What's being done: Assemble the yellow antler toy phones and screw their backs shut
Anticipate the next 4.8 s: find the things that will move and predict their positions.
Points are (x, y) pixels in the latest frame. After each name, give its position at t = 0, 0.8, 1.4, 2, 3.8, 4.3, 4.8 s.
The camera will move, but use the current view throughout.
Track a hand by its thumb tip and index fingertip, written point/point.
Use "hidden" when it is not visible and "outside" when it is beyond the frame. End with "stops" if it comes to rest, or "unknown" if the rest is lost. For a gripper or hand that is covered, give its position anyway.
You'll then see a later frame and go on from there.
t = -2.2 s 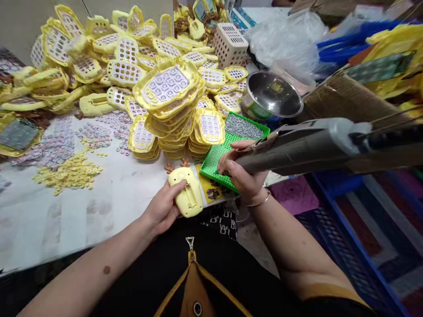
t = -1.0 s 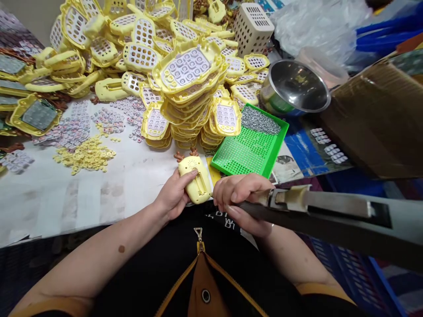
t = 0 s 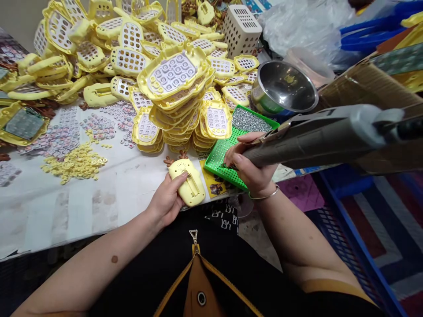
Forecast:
yellow antler toy phone: (187, 182) (187, 184) (188, 184) (183, 207) hidden hidden hidden
grey electric screwdriver: (314, 139) (306, 218) (299, 208) (319, 177) stops
yellow phone front shell with keypad: (172, 73) (172, 73) (172, 73) (172, 73) (172, 73) (172, 73) (161, 83)
left hand: (189, 173)/(185, 164) (189, 175)/(184, 167) (189, 175)/(185, 169) (176, 209)/(186, 185) outside unknown
right hand: (233, 156)/(240, 141) (205, 232)/(209, 229) (202, 227)/(211, 225) (213, 232)/(212, 198) (133, 203)/(143, 202) (105, 165)/(68, 160) (167, 91)/(169, 109)

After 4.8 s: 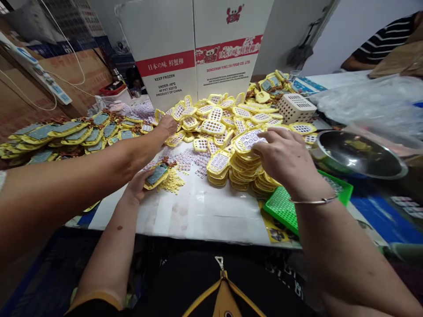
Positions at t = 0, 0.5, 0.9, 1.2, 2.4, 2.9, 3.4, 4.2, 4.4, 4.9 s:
yellow antler phone back shell with circuit board: (157, 176) (193, 197) (204, 205) (212, 208) (225, 206) (230, 224) (236, 219) (236, 214) (238, 215) (255, 219)
yellow phone front shell with keypad: (251, 141) (231, 210) (229, 215) (232, 215) (227, 207) (234, 225) (238, 218) (244, 219) (245, 220) (249, 220)
left hand: (157, 166)/(161, 166) (193, 198)/(195, 187) (206, 204)/(209, 196) (216, 206)/(216, 195) (232, 209)/(223, 189) (232, 207)/(231, 198) (240, 209)/(233, 201) (246, 209)/(241, 197) (251, 215)/(246, 207) (257, 225)/(254, 210)
right hand: (257, 147)/(254, 156) (247, 229)/(235, 227) (249, 220)/(245, 209) (242, 213)/(233, 207) (228, 219)/(224, 196) (245, 234)/(221, 222) (238, 222)/(231, 223) (240, 235)/(228, 223) (244, 231)/(233, 221) (262, 228)/(257, 216)

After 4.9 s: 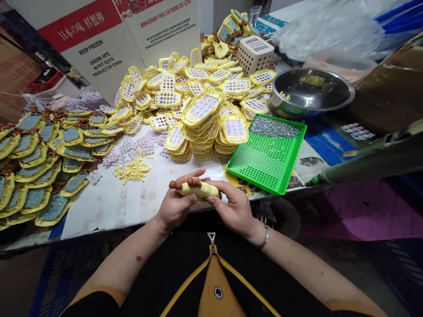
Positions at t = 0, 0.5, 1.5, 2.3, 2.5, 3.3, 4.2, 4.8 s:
yellow antler phone back shell with circuit board: (198, 189) (215, 193) (213, 189) (209, 192) (209, 195) (181, 184) (152, 189) (219, 197)
yellow phone front shell with keypad: (199, 191) (215, 194) (213, 189) (209, 191) (209, 193) (185, 181) (160, 189) hidden
left hand: (197, 195)/(198, 180) (215, 199)/(218, 187) (213, 196)/(216, 188) (204, 197)/(206, 187) (212, 202)/(211, 194) (155, 164)/(179, 177) (167, 167)/(170, 181) (223, 195)/(226, 191)
right hand: (207, 195)/(203, 185) (218, 194)/(216, 188) (215, 194)/(213, 191) (219, 195)/(217, 190) (216, 198)/(216, 186) (173, 217)/(196, 195) (177, 223)/(181, 203) (408, 193)/outside

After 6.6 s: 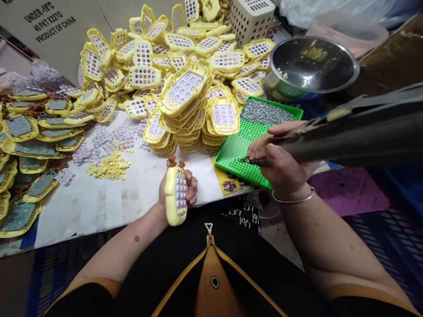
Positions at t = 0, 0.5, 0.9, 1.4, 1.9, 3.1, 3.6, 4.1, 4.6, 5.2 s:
grey electric screwdriver: (344, 138) hidden (309, 192) (306, 197) (303, 205) (348, 126) (288, 195) (271, 194) hidden (329, 117)
yellow antler phone back shell with circuit board: (172, 195) (208, 200) (208, 200) (209, 202) (208, 202) (201, 197) (203, 202) (200, 203) (195, 186) (196, 182)
left hand: (175, 162)/(188, 179) (218, 196)/(216, 185) (218, 197)/(217, 186) (218, 197)/(217, 186) (218, 197)/(217, 189) (211, 190)/(211, 184) (214, 197)/(212, 189) (213, 192)/(216, 190) (200, 179)/(198, 170) (200, 174)/(197, 166)
right hand: (265, 146)/(268, 133) (287, 213)/(288, 187) (255, 202)/(253, 176) (236, 203)/(237, 191) (228, 214)/(228, 202) (258, 145)/(259, 134) (233, 205)/(229, 183) (192, 206)/(201, 195) (273, 165)/(276, 153) (249, 139)/(253, 129)

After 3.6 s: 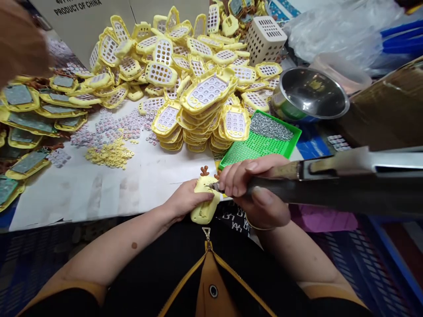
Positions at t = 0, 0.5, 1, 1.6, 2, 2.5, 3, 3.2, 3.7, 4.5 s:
grey electric screwdriver: (327, 183) (309, 187) (373, 168) (343, 136) (330, 138) (372, 151) (340, 213) (334, 216) (338, 226) (340, 139)
yellow antler phone back shell with circuit board: (206, 200) (203, 201) (199, 184) (201, 180) stops
left hand: (218, 196)/(215, 189) (218, 191)/(220, 190) (207, 177)/(203, 169) (206, 172)/(202, 165) (201, 169)/(200, 166) (200, 169)/(199, 164) (200, 168)/(198, 164) (201, 168)/(199, 166) (207, 171)/(200, 167) (206, 169)/(200, 163)
right hand: (256, 197)/(256, 176) (209, 197)/(220, 188) (296, 165)/(298, 156) (264, 144)/(267, 135) (259, 145)/(261, 138) (281, 151)/(284, 143) (256, 215)/(258, 194) (242, 213)/(246, 199) (248, 224)/(249, 211) (265, 147)/(264, 138)

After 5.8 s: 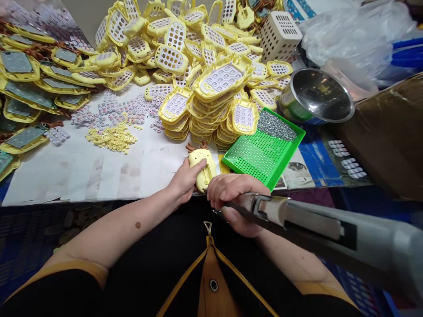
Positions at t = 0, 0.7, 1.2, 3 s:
grey electric screwdriver: (321, 231) (344, 209) outside hidden
yellow antler phone back shell with circuit board: (203, 170) (201, 169) (197, 186) outside
left hand: (207, 159)/(202, 156) (203, 161)/(200, 155) (187, 194)/(197, 172) outside
right hand: (217, 214)/(224, 205) (268, 205)/(268, 181) (205, 207)/(201, 178) (145, 174)/(150, 182)

